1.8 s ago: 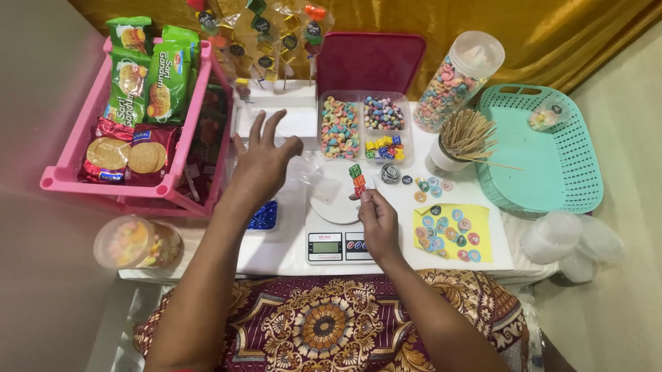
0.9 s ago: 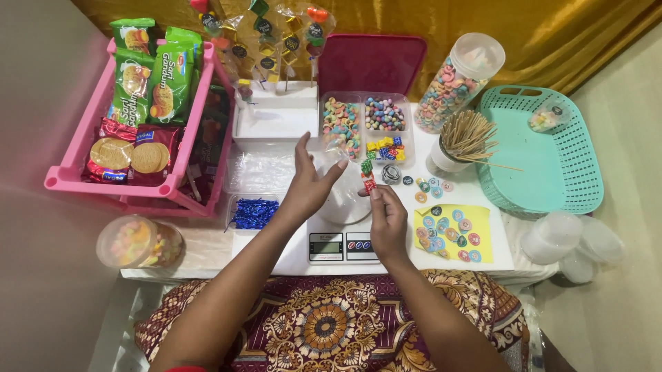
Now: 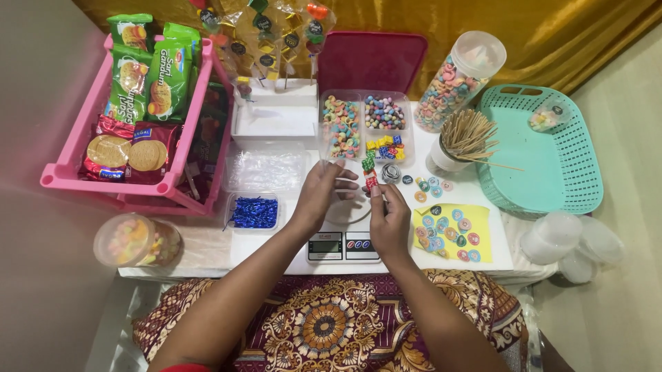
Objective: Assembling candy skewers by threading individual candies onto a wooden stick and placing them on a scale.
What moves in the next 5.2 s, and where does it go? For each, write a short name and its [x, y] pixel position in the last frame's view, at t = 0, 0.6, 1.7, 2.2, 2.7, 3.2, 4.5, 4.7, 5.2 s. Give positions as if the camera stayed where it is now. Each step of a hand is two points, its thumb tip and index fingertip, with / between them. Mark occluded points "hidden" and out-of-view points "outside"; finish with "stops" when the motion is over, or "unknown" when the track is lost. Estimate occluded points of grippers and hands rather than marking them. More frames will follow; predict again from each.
wooden skewer with green, orange and red candies: [371, 181] [365, 184] [361, 184] [357, 188] [364, 188] [359, 189] [368, 197] [369, 197] [363, 191]
left hand: [341, 164]/[345, 169] [364, 179]/[337, 176] [360, 177]/[334, 173] [361, 175]/[342, 171] [347, 167]/[339, 168] [353, 170]/[336, 172] [364, 178]/[348, 181] stops
right hand: [378, 188]/[364, 192] [371, 189]/[359, 196] [369, 188]/[354, 203] [365, 191]/[355, 207] [370, 187]/[356, 200] [368, 192]/[354, 191] [373, 185]/[358, 191] [372, 186]/[360, 189] [364, 191]/[364, 190]

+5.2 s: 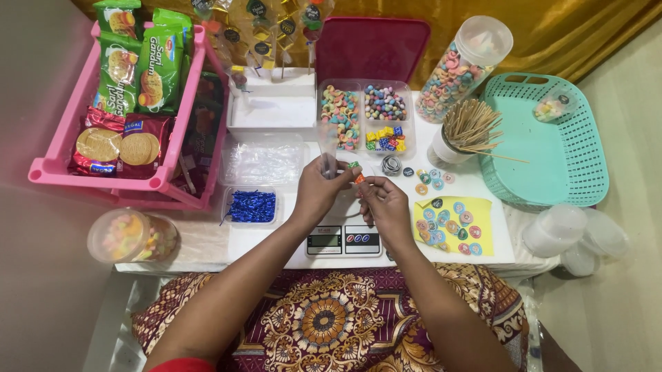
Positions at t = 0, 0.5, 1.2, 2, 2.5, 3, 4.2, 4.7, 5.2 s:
wooden skewer with green, orange and red candies: [361, 184] [357, 183] [360, 183] [359, 185] [361, 186] [361, 187] [345, 199] [347, 198] [353, 192]
small clear plastic bag: [328, 151] [330, 151] [334, 147] [339, 141] [345, 142] [341, 141] [315, 139] [318, 131] [336, 137]
left hand: [361, 171]/[345, 174] [355, 164]/[338, 156] [354, 160]/[346, 157] [350, 155]/[350, 160] [352, 158]/[353, 164] [348, 155]/[354, 159] [328, 148]/[332, 143] [332, 148]/[336, 140] [352, 158]/[352, 153]
right hand: [363, 183]/[362, 182] [359, 190]/[361, 176] [360, 187]/[362, 174] [361, 192]/[365, 159] [361, 195]/[368, 158] [361, 195]/[367, 159] [347, 207]/[346, 173] [350, 204]/[357, 166] [355, 198]/[372, 157]

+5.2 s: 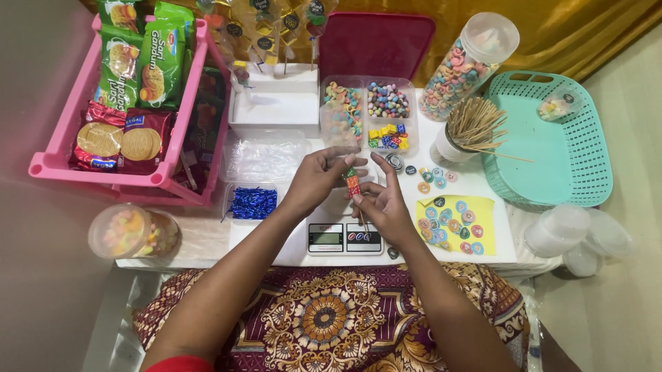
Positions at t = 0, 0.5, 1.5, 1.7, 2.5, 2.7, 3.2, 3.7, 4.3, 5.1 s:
wooden skewer with green, orange and red candies: [355, 190] [360, 176] [350, 155] [349, 153] [351, 147] [350, 146] [347, 148] stops
small clear plastic bag: [338, 134] [343, 135] [344, 138] [343, 139] [342, 144] [342, 147] [344, 150] [342, 154] [345, 155] [348, 157]
left hand: [355, 156]/[355, 150] [365, 177]/[365, 163] [357, 170]/[363, 155] [357, 174]/[363, 159] [362, 178]/[369, 166] [362, 181]/[369, 170] [363, 183]/[367, 156] [346, 155]/[353, 140] [348, 156]/[357, 143] [350, 159]/[363, 155]
right hand: [357, 196]/[374, 155] [364, 183]/[383, 158] [362, 194]/[353, 197] [360, 198]/[350, 208] [362, 197]/[355, 218] stops

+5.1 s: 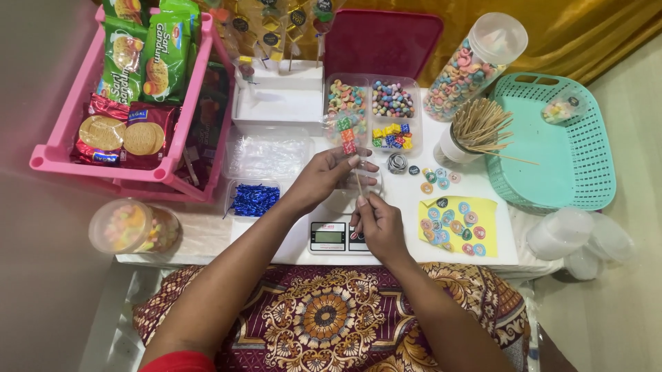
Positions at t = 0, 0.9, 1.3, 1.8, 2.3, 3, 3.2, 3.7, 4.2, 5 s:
wooden skewer with green, orange and red candies: [351, 150] [350, 150] [353, 152] [361, 157] [364, 169] [361, 189] [364, 187] [372, 161] [363, 161] [374, 170]
small clear plastic bag: [352, 155] [353, 157] [353, 159] [359, 168] [362, 178] [361, 199] [364, 194] [370, 163] [360, 167] [371, 173]
left hand: [353, 157]/[367, 153] [354, 159]/[370, 161] [360, 160]/[371, 166] [369, 172]/[386, 149] [353, 187]/[379, 175] [359, 205]/[376, 193] [361, 202]/[369, 196] [371, 174]/[371, 170] [364, 173]/[366, 176] [369, 180]/[370, 181]
right hand: [361, 197]/[356, 221] [362, 197]/[355, 220] [363, 196]/[359, 187] [365, 193]/[361, 201] [371, 205]/[362, 211] [377, 204]/[352, 204] [370, 207]/[372, 206] [376, 179]/[386, 190] [373, 184]/[386, 167] [365, 190]/[374, 192]

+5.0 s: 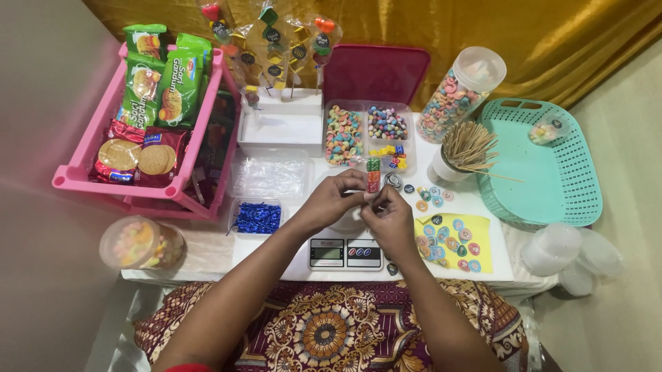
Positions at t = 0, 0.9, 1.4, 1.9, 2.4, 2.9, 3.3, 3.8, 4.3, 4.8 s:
wooden skewer with green, orange and red candies: [373, 187] [360, 177] [361, 175] [354, 169] [363, 176] [361, 179] stops
small clear plastic bag: [371, 190] [357, 182] [360, 182] [355, 177] [361, 181] stops
left hand: [369, 197]/[371, 197] [359, 188]/[364, 189] [359, 187]/[367, 188] [352, 181]/[361, 179] [360, 186]/[367, 185] [360, 188]/[360, 184] [361, 193]/[360, 187] [254, 207]/[263, 209] [247, 206]/[257, 209] [246, 203]/[253, 208]
right hand: [365, 206]/[375, 208] [360, 200]/[362, 185] [362, 200]/[364, 199] [370, 198]/[360, 196] [363, 201]/[365, 196] [360, 204]/[368, 190] [358, 209]/[366, 174] stops

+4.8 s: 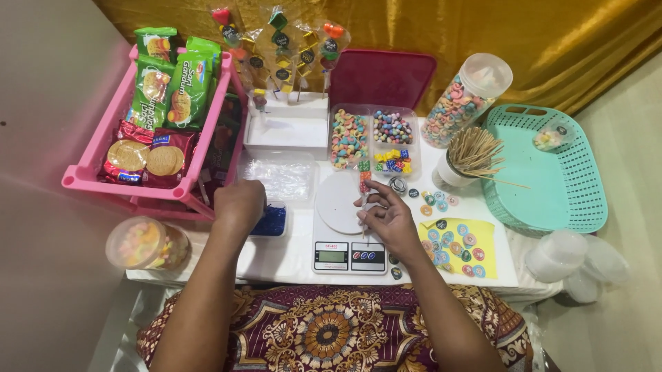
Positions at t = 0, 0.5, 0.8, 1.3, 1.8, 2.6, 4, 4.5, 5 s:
blue twist tie: hidden hidden [296, 194] [350, 201] [360, 206] [368, 195] [360, 201] stops
left hand: [248, 205]/[255, 210] [245, 203]/[254, 206] [280, 200]/[287, 195] [357, 205]/[349, 196] [354, 209]/[330, 186] [354, 204]/[330, 179] [359, 204]/[328, 152] [360, 208]/[350, 202] [362, 204]/[359, 200]
right hand: [360, 214]/[367, 180] [359, 215]/[366, 182] [359, 215]/[366, 181] [357, 219]/[364, 184] [354, 223]/[361, 187] [352, 218]/[362, 196] stops

